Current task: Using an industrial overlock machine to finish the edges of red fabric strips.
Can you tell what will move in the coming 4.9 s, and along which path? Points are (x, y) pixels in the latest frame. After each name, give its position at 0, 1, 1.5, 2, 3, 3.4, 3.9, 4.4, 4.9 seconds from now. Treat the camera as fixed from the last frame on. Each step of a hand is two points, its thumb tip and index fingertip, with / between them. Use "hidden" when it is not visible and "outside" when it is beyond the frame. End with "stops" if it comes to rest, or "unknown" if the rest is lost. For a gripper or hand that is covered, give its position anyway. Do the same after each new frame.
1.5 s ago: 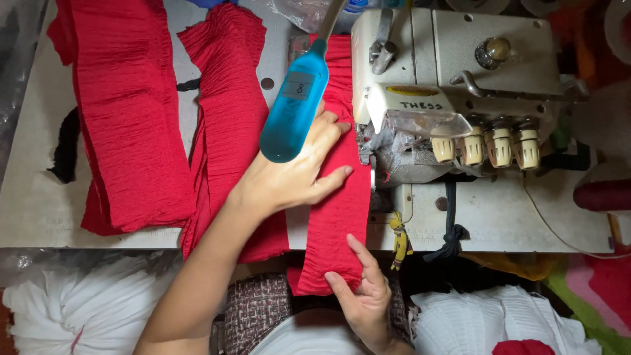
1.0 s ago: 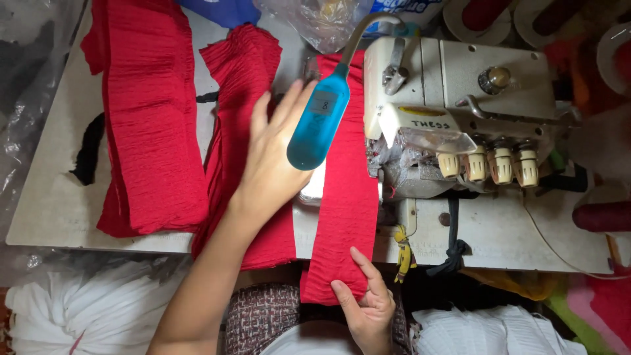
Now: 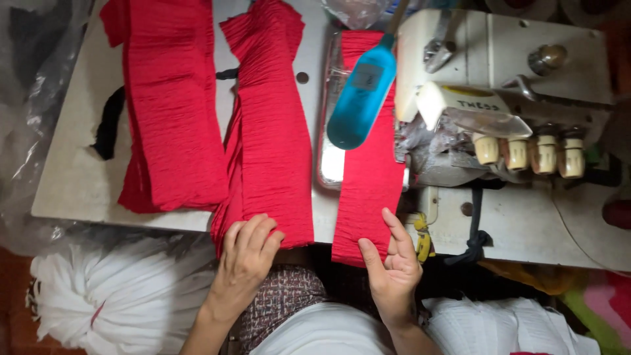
red fabric strip: (373, 173) (373, 142) (384, 108) (384, 108) (384, 108) (384, 108) (384, 108) (384, 108) hidden
red fabric strip: (274, 138) (268, 131) (303, 173) (333, 205) (374, 237) (374, 224) (379, 206) (379, 200) (369, 189)
left hand: (268, 241)/(281, 234) (258, 216)/(250, 211) (367, 304)/(359, 301) unknown
right hand: (363, 243)/(388, 213) (375, 210)/(382, 182) (352, 227)/(320, 255) (312, 146)/(288, 129) (356, 241)/(395, 209) (363, 226)/(372, 221) (391, 210)/(390, 208) (376, 223)/(399, 205) (355, 241)/(368, 216)

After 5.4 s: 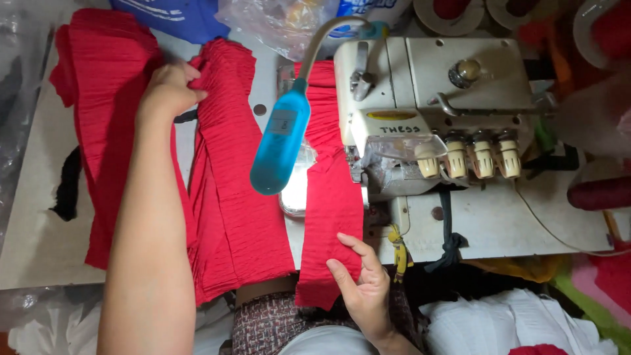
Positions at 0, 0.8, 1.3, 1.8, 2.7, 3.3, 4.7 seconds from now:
red fabric strip: (333, 202) (335, 193) (336, 183) (335, 148) (330, 96) hidden hidden
red fabric strip: (237, 173) (236, 160) (287, 208) (337, 256) (343, 214) (344, 202) (340, 196)
red fabric strip: hidden hidden (246, 168) (246, 168) (246, 168) (246, 168) (225, 141)
left hand: (204, 91)/(198, 73) (160, 71)/(173, 69) unknown
right hand: (331, 262)/(341, 236) (333, 262)/(348, 232) (342, 247)/(359, 217) (352, 228)/(356, 201) (352, 238)/(364, 217) (349, 242)/(349, 227) (340, 250)/(343, 232)

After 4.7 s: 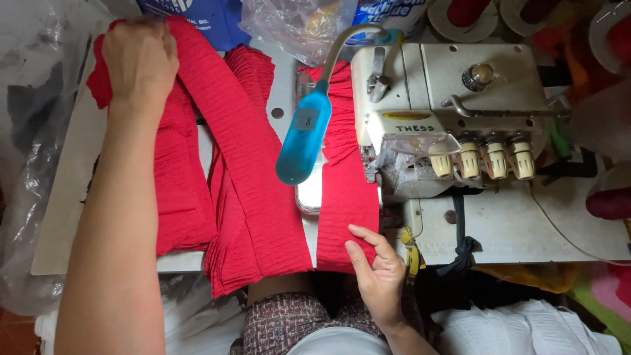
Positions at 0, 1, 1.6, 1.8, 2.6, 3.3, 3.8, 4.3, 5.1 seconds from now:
red fabric strip: (349, 192) (350, 184) (350, 177) (347, 168) (342, 101) hidden hidden hidden hidden
red fabric strip: (242, 138) (287, 269) (356, 290) (355, 268) (356, 216) (345, 195) (345, 188) (345, 186) (348, 182)
red fabric strip: hidden hidden (254, 162) (254, 162) (254, 162) (255, 171) (243, 135) (284, 199) (365, 323)
left hand: (165, 27)/(158, 41) outside (362, 280)/(359, 276) (362, 245)/(362, 242) (358, 151)/(353, 156) (194, 96)/(199, 93) (165, 93)/(186, 87) (356, 352)/(358, 348) (362, 300)/(359, 305)
right hand: (349, 245)/(352, 228) (356, 242)/(371, 217) (357, 229)/(366, 199) (370, 220)/(364, 196) (365, 227)/(387, 200) (349, 236)/(353, 215) (349, 234)/(354, 214) (348, 237)/(353, 217) (352, 238)/(366, 208)

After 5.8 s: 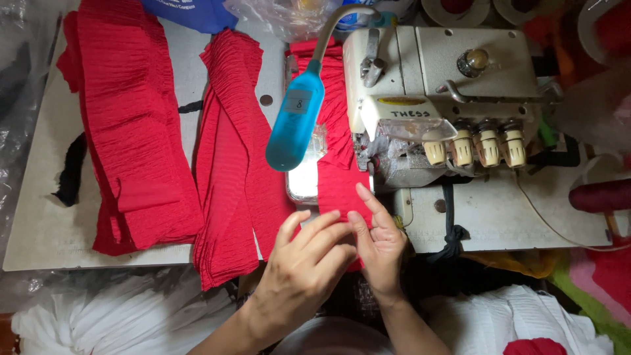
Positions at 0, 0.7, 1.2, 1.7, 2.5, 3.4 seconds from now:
red fabric strip: (340, 163) (284, 52) stops
red fabric strip: (353, 258) (346, 216) (345, 193) (341, 189) (338, 174) (341, 180)
red fabric strip: (251, 158) (251, 158) (251, 158) (251, 158) (244, 114) hidden
left hand: (349, 254)/(351, 255) (353, 166)/(341, 170) (347, 127)/(342, 127) (201, 74)/(196, 57) (202, 19)/(183, 26) (373, 354)/(370, 346)
right hand: (352, 217)/(360, 188) (359, 225)/(379, 195) (356, 222)/(359, 201) (348, 225)/(354, 206) (342, 230)/(346, 208) (344, 234)/(350, 212)

